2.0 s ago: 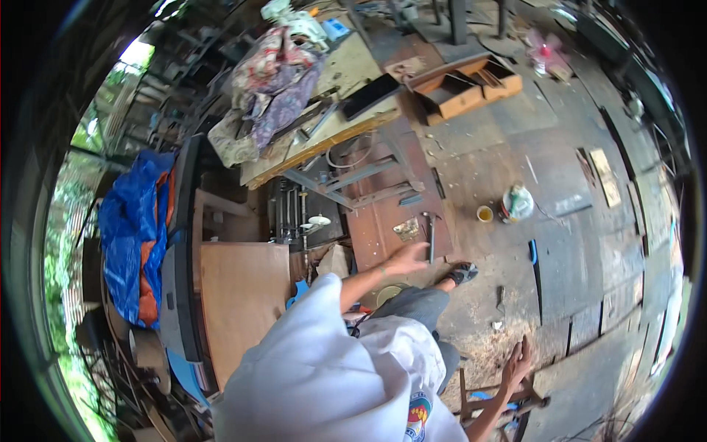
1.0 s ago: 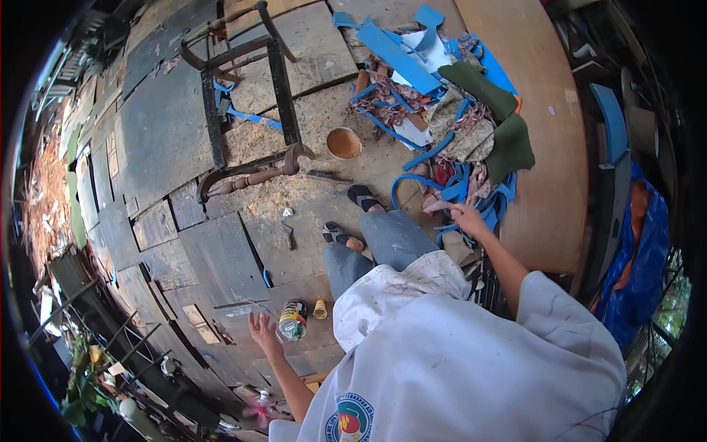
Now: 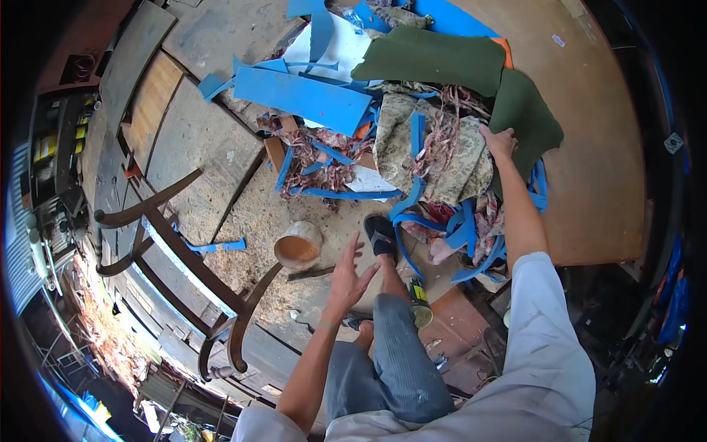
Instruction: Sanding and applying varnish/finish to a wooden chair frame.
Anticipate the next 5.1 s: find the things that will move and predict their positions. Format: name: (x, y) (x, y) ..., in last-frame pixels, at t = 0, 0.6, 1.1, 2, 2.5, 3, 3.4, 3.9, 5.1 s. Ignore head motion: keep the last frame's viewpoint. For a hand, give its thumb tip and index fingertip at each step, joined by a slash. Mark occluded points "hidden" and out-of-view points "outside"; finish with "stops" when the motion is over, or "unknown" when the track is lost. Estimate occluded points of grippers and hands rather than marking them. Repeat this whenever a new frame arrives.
dark green fabric piece: (525, 116) (507, 133) (487, 162) (484, 195) (543, 174) (516, 159) stops
left hand: (377, 270)/(354, 235) (484, 211)/(496, 192) (464, 249)/(478, 215) (374, 398)/(365, 371) unknown
right hand: (493, 128)/(510, 133) (501, 186)/(509, 175) (492, 184)/(496, 178) (517, 219)/(533, 205) (508, 278)/(522, 251) (446, 300)/(446, 277) (440, 272)/(440, 252) (408, 219)/(404, 202) (393, 219)/(389, 204)

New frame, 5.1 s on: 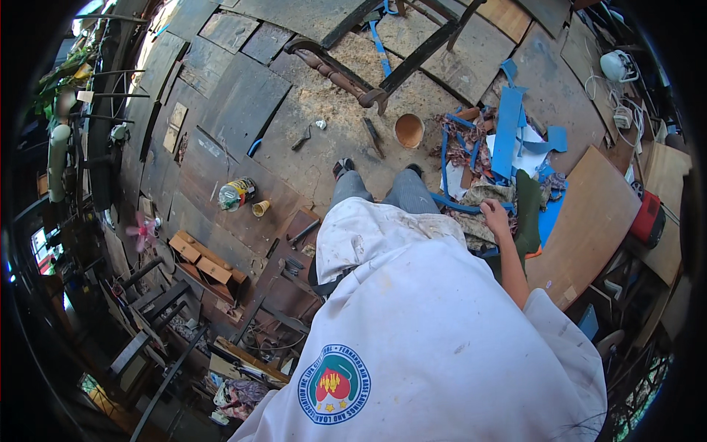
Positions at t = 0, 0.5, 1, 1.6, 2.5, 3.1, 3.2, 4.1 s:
small white pail of brown liquid: (409, 130) (409, 130) (409, 130) (409, 130) (444, 171) (440, 163) stops
right hand: (484, 205)/(485, 202) (478, 202)/(480, 200) (469, 215)/(469, 212) (423, 164)/(428, 162) (460, 179)/(464, 177) (409, 187)/(418, 178) (400, 196)/(408, 187) (395, 227)/(405, 219)

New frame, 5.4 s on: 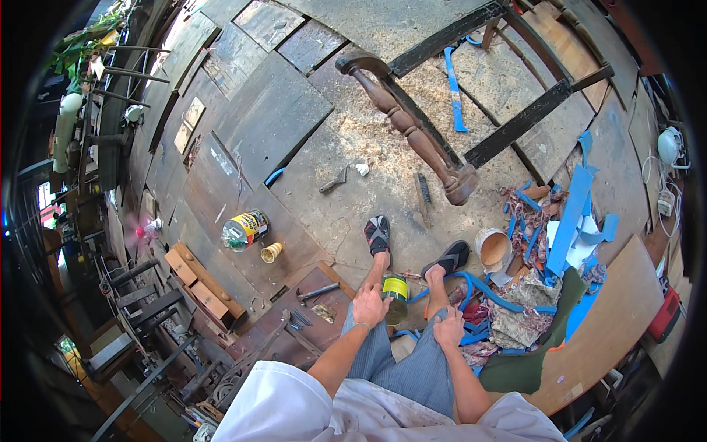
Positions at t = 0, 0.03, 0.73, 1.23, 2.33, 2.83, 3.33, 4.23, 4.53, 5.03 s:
wooden-handled wire brush: (424, 198) (424, 198) (424, 198) (427, 198) (464, 247) (404, 121) (345, 84) (380, 66) (371, 74) (395, 67)
left hand: (391, 299)/(379, 288) (391, 299)/(379, 288) (387, 302)/(372, 293) (378, 289)/(361, 273) (334, 286)/(323, 278) (353, 272)/(341, 256) (269, 269)/(263, 262) (280, 257)/(276, 250) (275, 256)/(272, 249) (272, 258)/(269, 251)
right hand: (438, 319)/(450, 308) (438, 319)/(450, 307) (441, 261)/(446, 254) (430, 215)/(438, 212) (455, 279)/(464, 270) (395, 167)/(415, 142) (364, 107)/(399, 97) (405, 88)/(425, 79) (401, 105)/(421, 100) (419, 100)/(440, 89)

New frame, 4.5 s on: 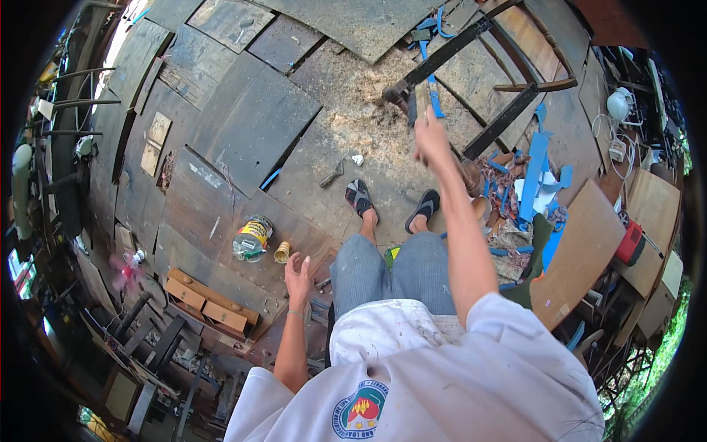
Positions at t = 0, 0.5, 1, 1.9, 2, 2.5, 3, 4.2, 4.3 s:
wooden-handled wire brush: (421, 110) (436, 104) (481, 105) (476, 117) (460, 114) (381, 119) (389, 126) (385, 104) (362, 123)
dark wooden chair frame: (481, 86) (481, 86) (481, 86) (466, 94) (471, 98) (471, 97) (465, 94) stops
left hand: (308, 260)/(298, 254) (307, 262)/(297, 257) (343, 232)/(331, 225) (439, 160)/(420, 170) (444, 169)/(430, 179) (452, 168)/(442, 179) (452, 168)/(441, 179) (461, 162)/(449, 169) (462, 159)/(450, 165)
right hand: (421, 121)/(429, 112) (433, 116)/(442, 102) (479, 125)/(491, 102) (487, 130)/(477, 108) (477, 123)/(461, 105) (405, 105)/(377, 106) (418, 112)/(390, 110) (406, 88)/(384, 89) (384, 99)/(365, 102)

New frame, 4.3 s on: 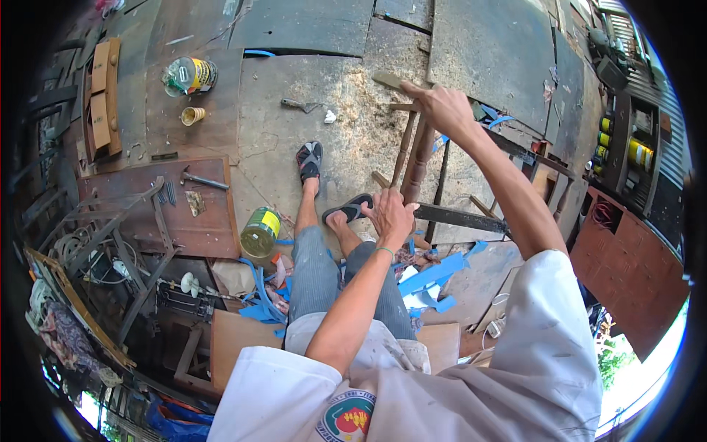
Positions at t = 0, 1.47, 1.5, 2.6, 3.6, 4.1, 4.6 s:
wooden-handled wire brush: (402, 87) (460, 75) (464, 83) (435, 79) (473, 91) (420, 158) (426, 142)
dark wooden chair frame: (470, 171) (460, 167) (461, 168) (473, 171) (476, 172) (484, 177) (488, 192)
left hand: (415, 205)/(401, 198) (411, 218)/(397, 213) (413, 215)/(398, 210) (411, 212)/(396, 207) (408, 212)/(391, 207) (398, 208)/(382, 201) (391, 225)/(379, 208)
right hand: (431, 99)/(416, 85) (480, 104)/(468, 80) (480, 109)/(469, 86) (455, 94)/(445, 76) (474, 124)/(490, 101) (424, 149)/(434, 154) (424, 137)/(438, 148)

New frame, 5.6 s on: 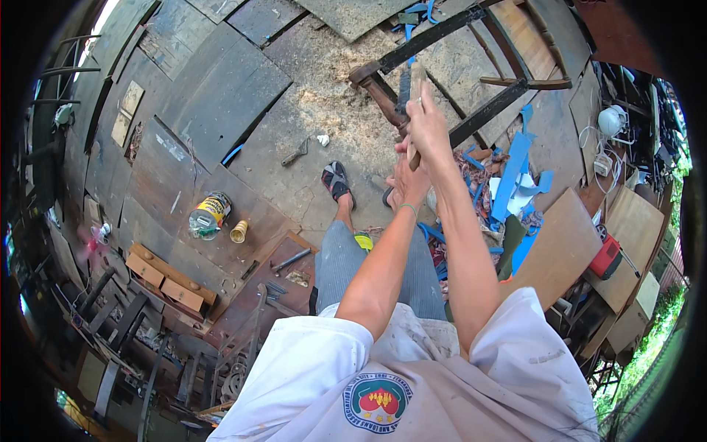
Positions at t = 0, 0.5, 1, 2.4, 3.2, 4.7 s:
wooden-handled wire brush: (415, 105) (387, 109) (429, 106) (462, 98) (427, 89) (419, 210)
dark wooden chair frame: (458, 83) (456, 81) (460, 81) (465, 92) (473, 81) (450, 109)
left hand: (431, 162)/(413, 155) (438, 167)/(412, 152) (433, 161)/(420, 163) (426, 153)/(410, 164) (424, 156)/(408, 165) (412, 228)/(402, 232)
right hand: (404, 106)/(418, 87) (398, 106)/(412, 93) (433, 119)/(441, 101) (483, 115)/(475, 90) (445, 120)/(447, 98) (421, 220)/(412, 218)

